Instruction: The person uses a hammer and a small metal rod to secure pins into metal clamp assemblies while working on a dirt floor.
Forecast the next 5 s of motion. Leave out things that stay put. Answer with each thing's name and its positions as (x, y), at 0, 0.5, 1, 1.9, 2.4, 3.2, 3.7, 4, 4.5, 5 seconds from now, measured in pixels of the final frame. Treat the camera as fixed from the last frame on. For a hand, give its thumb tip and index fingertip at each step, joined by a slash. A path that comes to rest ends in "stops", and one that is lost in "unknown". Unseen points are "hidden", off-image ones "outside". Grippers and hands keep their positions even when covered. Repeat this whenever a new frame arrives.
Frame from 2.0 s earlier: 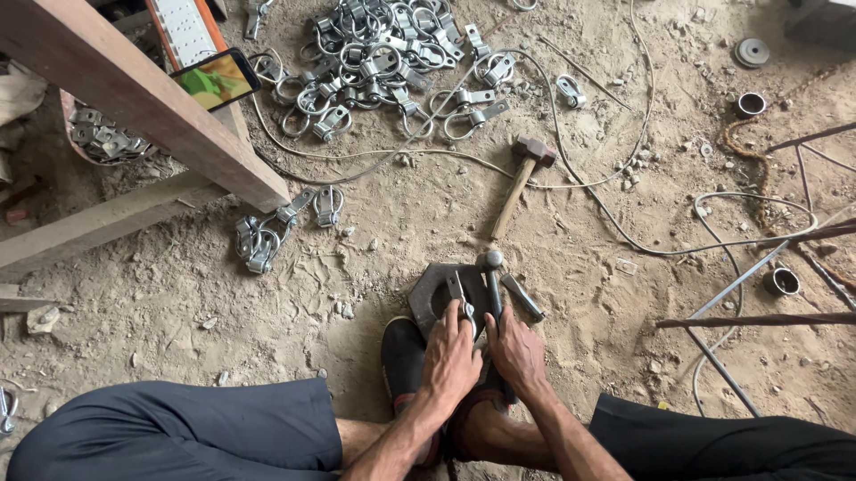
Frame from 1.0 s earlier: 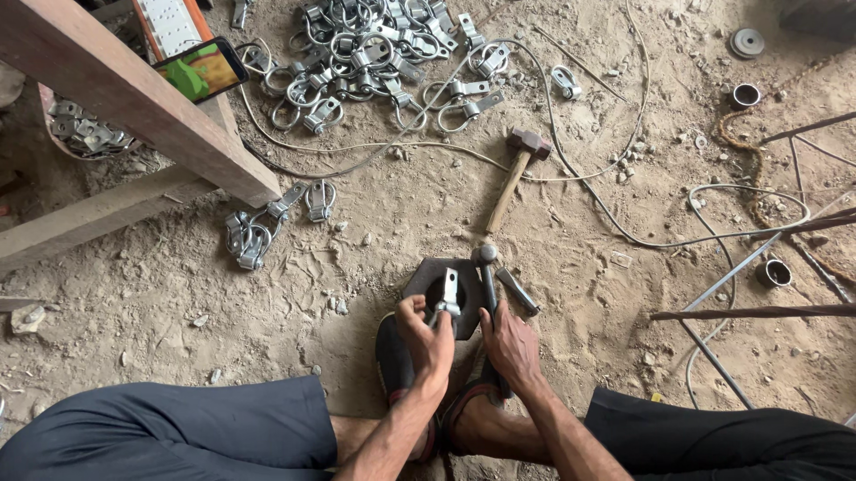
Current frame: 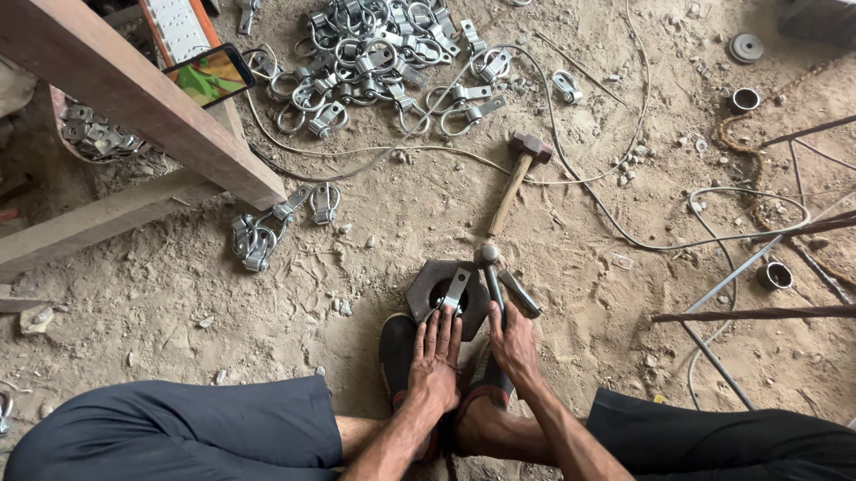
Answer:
ball-peen hammer: (492, 279) (475, 284) (478, 285) (478, 279) (484, 278) (490, 265) (495, 272) (479, 279) (482, 287) (481, 292)
left hand: (447, 381)/(453, 317) (459, 371)/(455, 315) (459, 375)/(458, 316) (460, 385)/(458, 317) (462, 387)/(458, 316) (460, 388)/(458, 316) (459, 387)/(458, 317) (464, 387)/(459, 316) (457, 383)/(462, 316) (451, 385)/(460, 315)
right hand: (494, 306)/(499, 309) (480, 308)/(488, 309) (486, 308)/(495, 315) (488, 301)/(489, 320) (497, 297)/(497, 321) (500, 291)/(497, 317) (503, 296)/(502, 313) (490, 299)/(493, 305) (495, 308)/(502, 319) (490, 316)/(500, 332)

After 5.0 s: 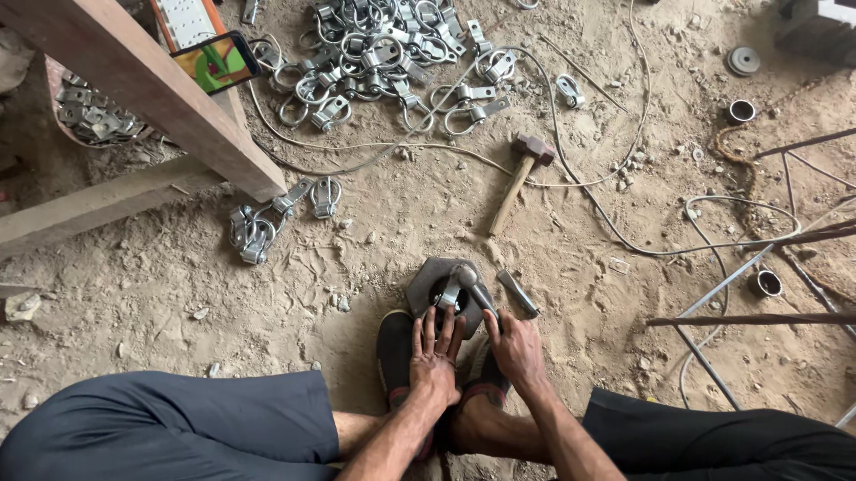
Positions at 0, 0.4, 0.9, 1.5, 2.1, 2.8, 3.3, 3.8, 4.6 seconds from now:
ball-peen hammer: (479, 293) (479, 293) (481, 296) (482, 294) (488, 277) (492, 279) (480, 284) (472, 291) (480, 277)
left hand: (447, 385)/(458, 315) (447, 384)/(457, 316) (446, 380)/(459, 318) (447, 381)/(460, 317) (457, 382)/(461, 316) (465, 385)/(463, 318) (464, 387)/(463, 318) (455, 376)/(462, 316) (461, 385)/(460, 313)
right hand: (487, 316)/(496, 332) (486, 314)/(493, 317) (487, 317)/(492, 319) (489, 317)/(497, 314) (502, 300)/(501, 319) (500, 301)/(501, 319) (496, 303)/(501, 324) (483, 311)/(493, 333) (494, 296)/(498, 325)

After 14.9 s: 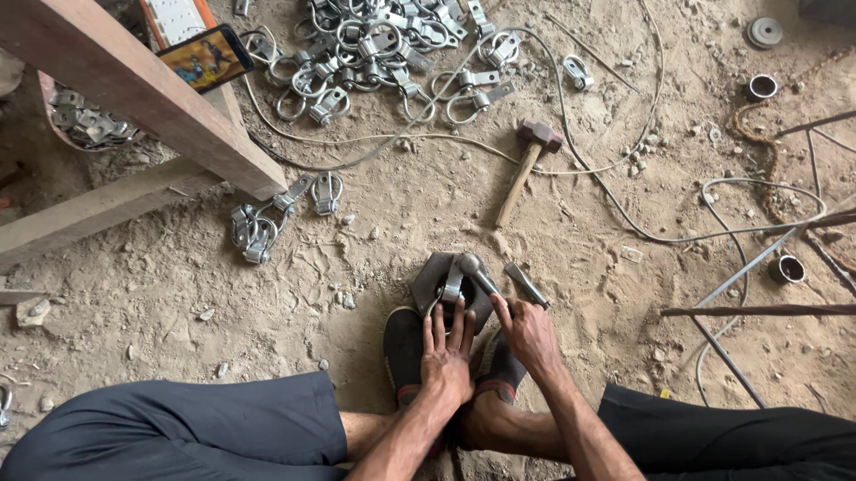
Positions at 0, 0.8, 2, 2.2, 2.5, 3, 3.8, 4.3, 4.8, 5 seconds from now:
ball-peen hammer: (483, 279) (485, 281) (479, 280) (476, 276) (487, 265) (479, 276) (478, 274) (479, 274) (492, 275) (499, 273)
left hand: (463, 375)/(468, 310) (476, 311)/(460, 280) (481, 327)/(431, 280) (486, 331)/(431, 280) (482, 333)/(432, 278) (482, 334)/(431, 280) stops

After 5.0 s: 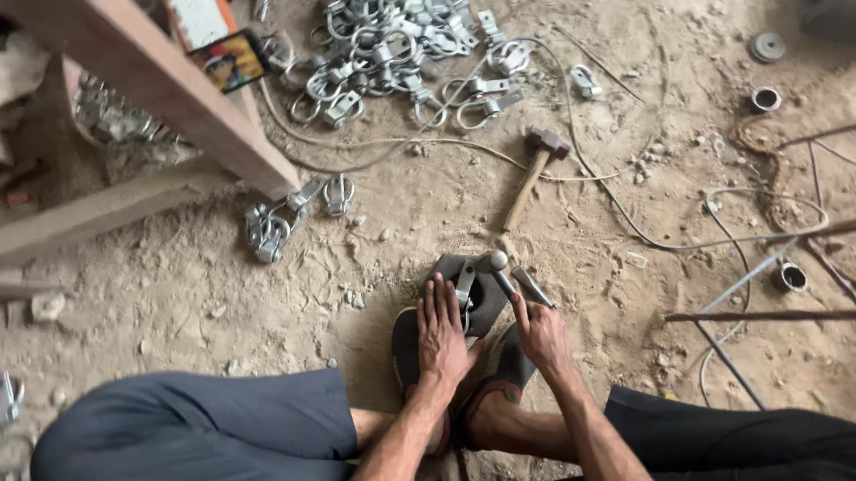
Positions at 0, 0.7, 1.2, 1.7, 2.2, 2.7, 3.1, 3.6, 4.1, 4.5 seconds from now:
ball-peen hammer: (504, 279) (503, 264) (498, 275) (515, 276) (507, 282) (496, 287) (496, 282) (508, 266) (504, 274) (496, 296)
right hand: (514, 299)/(517, 322) (518, 289)/(519, 306) (510, 297)/(510, 316) (526, 297)/(519, 327) (522, 303)/(516, 333) (509, 304)/(514, 330) (512, 300)/(518, 334) (523, 290)/(514, 304) (517, 297)/(518, 321) (509, 312)/(514, 332)

